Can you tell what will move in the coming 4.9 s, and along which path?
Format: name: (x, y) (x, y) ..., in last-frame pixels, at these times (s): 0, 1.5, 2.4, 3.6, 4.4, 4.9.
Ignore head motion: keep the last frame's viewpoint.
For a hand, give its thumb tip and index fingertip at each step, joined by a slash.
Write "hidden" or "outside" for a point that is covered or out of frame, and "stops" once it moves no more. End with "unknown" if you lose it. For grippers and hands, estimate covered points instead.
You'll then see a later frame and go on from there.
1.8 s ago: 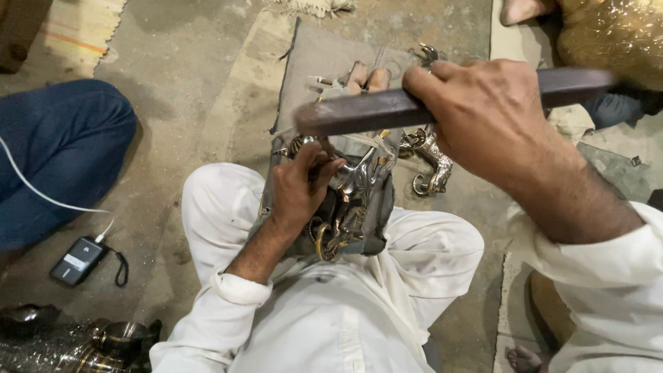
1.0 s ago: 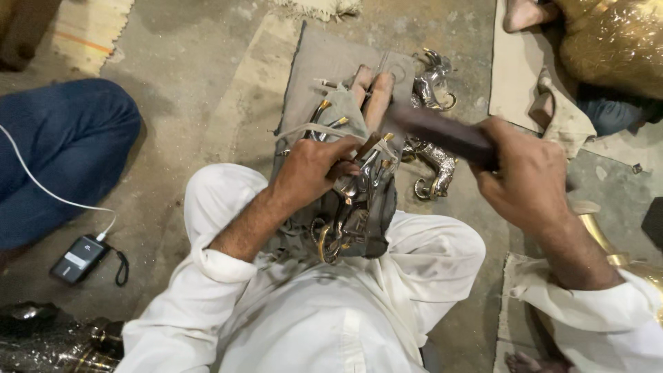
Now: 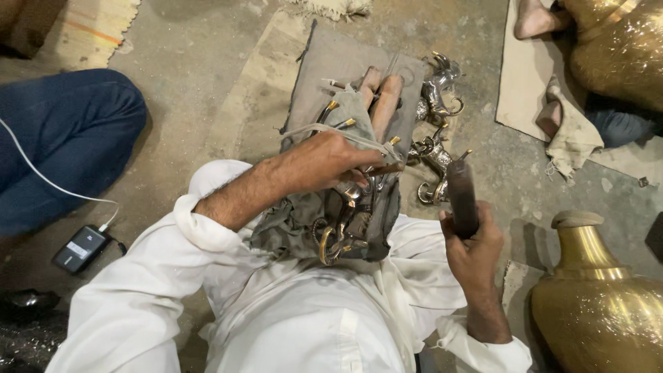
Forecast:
dark wooden mallet stick: (463, 202) (390, 239) (392, 246) (422, 252) (403, 238) (410, 244)
small metal chisel: (380, 170) (286, 161) hidden (262, 154) (298, 215) (265, 155)
cloth-covered vise stand with strapped metal goat figurine: (347, 155) (344, 155) (341, 153) (351, 160) (356, 158) (361, 152)
left hand: (365, 189)/(380, 166) (290, 166)/(292, 157) (284, 149)/(299, 155) (261, 160)/(266, 154) (322, 235)/(297, 219) (270, 166)/(273, 152)
right hand: (445, 215)/(462, 209) (367, 234)/(378, 230) (368, 244)/(380, 238) (395, 247)/(403, 242) (382, 229)/(382, 225) (396, 233)/(394, 230)

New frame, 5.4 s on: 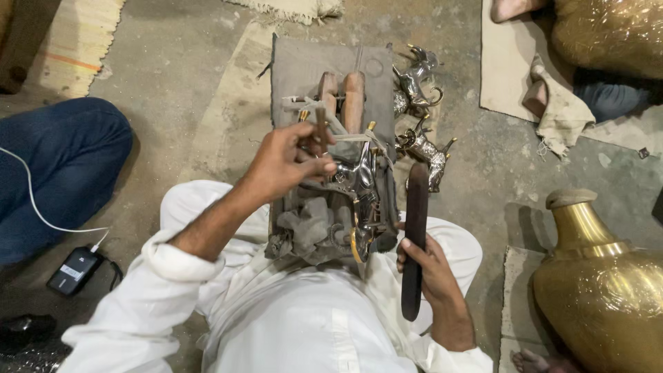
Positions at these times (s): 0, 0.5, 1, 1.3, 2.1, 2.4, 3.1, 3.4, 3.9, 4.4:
dark wooden mallet stick: (414, 241) (421, 238) (426, 215) (454, 215) (481, 192) (442, 186) (462, 166) (462, 193) (450, 207) (455, 212)
small metal chisel: (321, 133) (348, 128) (372, 178) (369, 181) (347, 162) (327, 163) (356, 167) (366, 174) stops
left hand: (330, 163)/(333, 141) (353, 159)/(354, 141) (347, 170)/(376, 168) (342, 169)/(379, 171) (354, 177)/(362, 154) (339, 176)/(327, 161) (343, 177)/(359, 159) (343, 178)/(365, 166) (340, 173)/(374, 168) (350, 180)/(370, 168)
right hand: (403, 241)/(398, 227) (411, 238)/(404, 224) (409, 237)/(419, 220) (450, 219)/(462, 202) (457, 201)/(477, 184) (431, 200)/(444, 170) (466, 163)/(461, 143) (471, 203)/(471, 176) (448, 221)/(456, 197) (459, 223)/(460, 195)

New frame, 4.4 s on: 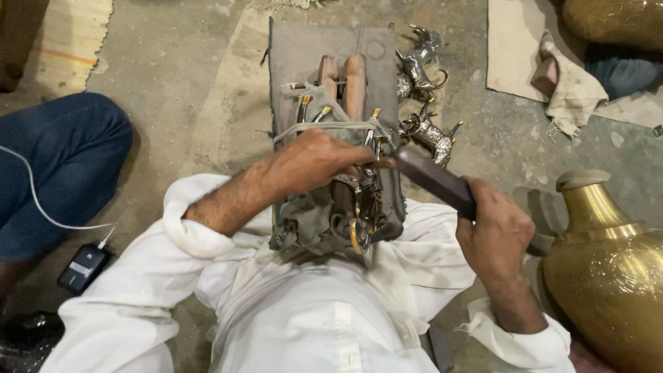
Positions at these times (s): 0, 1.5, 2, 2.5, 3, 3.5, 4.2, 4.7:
dark wooden mallet stick: (463, 198) (477, 185) (494, 209) (457, 199) (454, 164) (498, 181) (478, 173) (439, 172)
small metal chisel: (373, 164) (377, 173) (385, 173) (373, 171) (346, 161) (375, 178) (342, 156) (350, 133)
left hand: (355, 169)/(375, 156) (349, 170)/(377, 164) (357, 172)/(371, 164) (354, 174)/(375, 161) (348, 172)/(344, 155) (356, 176)/(377, 170) (348, 170)/(341, 150) (353, 157)/(353, 133)
right hand: (467, 209)/(468, 181) (468, 195)/(481, 171) (467, 200)/(490, 192) (464, 213)/(466, 182) (463, 167)/(462, 146) (479, 183)/(495, 167) (465, 165)/(481, 151) (425, 201)/(433, 178)

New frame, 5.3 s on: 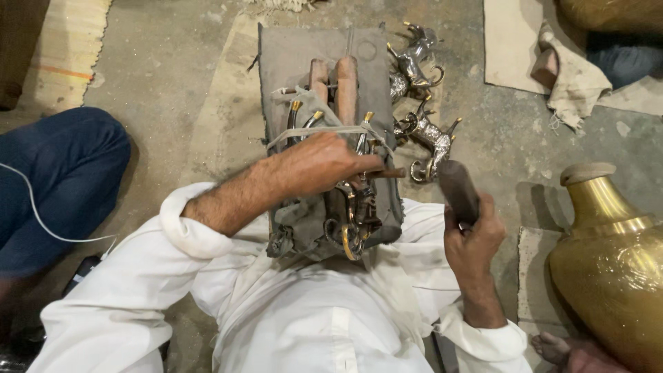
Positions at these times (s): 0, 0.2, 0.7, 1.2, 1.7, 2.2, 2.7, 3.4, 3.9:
dark wooden mallet stick: (462, 199) (498, 195) (468, 185) (465, 158) (467, 152) (464, 180) (436, 190) (466, 161) (472, 128)
small metal chisel: (381, 174) (381, 169) (340, 154) (331, 175) (359, 158) (370, 170) (384, 160) (376, 157) (333, 151)
left hand: (350, 168)/(374, 165) (350, 170)/(377, 160) (350, 170)/(346, 149) (346, 174)/(338, 161) (351, 173)/(356, 154) (354, 179)/(367, 161) (359, 174)/(377, 151) (354, 173)/(365, 153) (344, 166)/(331, 150)
right hand: (449, 205)/(469, 192) (471, 196)/(491, 186) (469, 196)/(467, 169) (461, 159)/(449, 140) (476, 165)/(474, 144) (472, 196)/(471, 170) (421, 208)/(434, 197) (463, 174)/(476, 156) (461, 139)/(483, 119)

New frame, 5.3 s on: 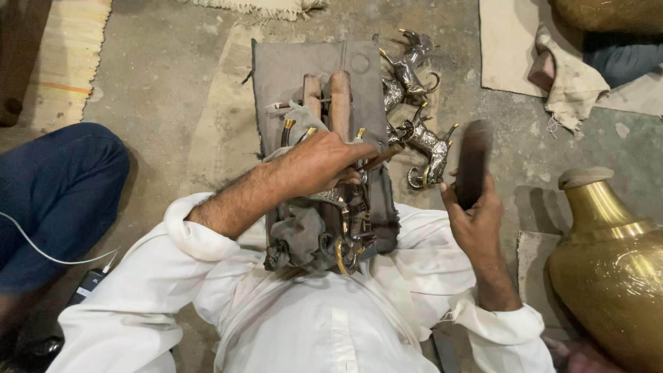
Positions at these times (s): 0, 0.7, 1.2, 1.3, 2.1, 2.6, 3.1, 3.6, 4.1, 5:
dark wooden mallet stick: (472, 171) (457, 139) (462, 105) (447, 108) (436, 159) (450, 169) (459, 109) (433, 109) (442, 118) (455, 169)
small metal chisel: (379, 159) (356, 150) (326, 153) (331, 159) (336, 139) (379, 154) (359, 141) (334, 152) (315, 158) (378, 158)
left hand: (359, 184)/(371, 156) (347, 171)/(345, 148) (337, 169)/(322, 156) (341, 173)/(329, 158) (349, 158)/(346, 131) (357, 180)/(372, 151) (353, 168)/(347, 142) (334, 173)/(326, 147) (329, 164)/(319, 150) (356, 183)/(368, 157)
right hand: (444, 188)/(459, 172) (463, 151)/(455, 126) (451, 114)/(470, 90) (445, 113)/(451, 97) (429, 190)/(432, 156) (450, 181)/(456, 159) (456, 146)/(462, 116) (435, 120)/(425, 93) (431, 125)/(418, 102) (452, 184)/(462, 162)

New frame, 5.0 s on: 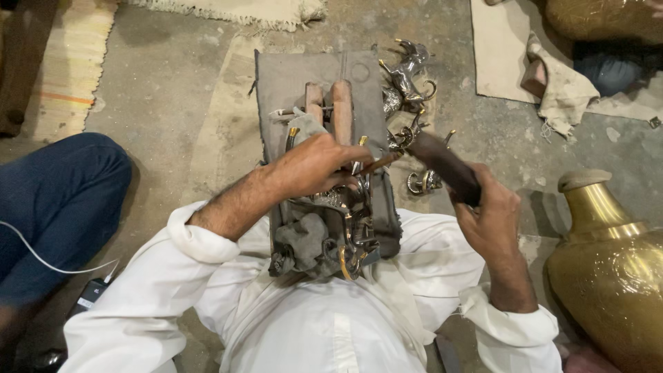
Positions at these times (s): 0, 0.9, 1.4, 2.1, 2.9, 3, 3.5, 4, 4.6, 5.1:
dark wooden mallet stick: (454, 173) (455, 176) (446, 122) (424, 131) (476, 152) (461, 179) (453, 132) (417, 77) (466, 148) (458, 156)
small metal chisel: (378, 164) (378, 165) (355, 148) (345, 141) (370, 168) (369, 167) (359, 153) (331, 146) (362, 163) (348, 160)
left hand: (357, 189)/(368, 163) (355, 188)/(369, 165) (349, 172)/(348, 150) (344, 169)/(337, 146) (352, 186)/(365, 165) (350, 186)/(364, 164) (349, 177)/(353, 154) (340, 168)/(329, 148) (350, 181)/(355, 161) (344, 179)/(349, 154)
right hand: (451, 188)/(461, 167) (455, 192)/(464, 171) (452, 142)/(456, 120) (435, 160)/(432, 135) (465, 170)/(481, 154) (463, 189)/(460, 171) (460, 147)/(462, 121) (429, 100)/(428, 63) (472, 159)/(463, 132) (466, 165)/(461, 143)

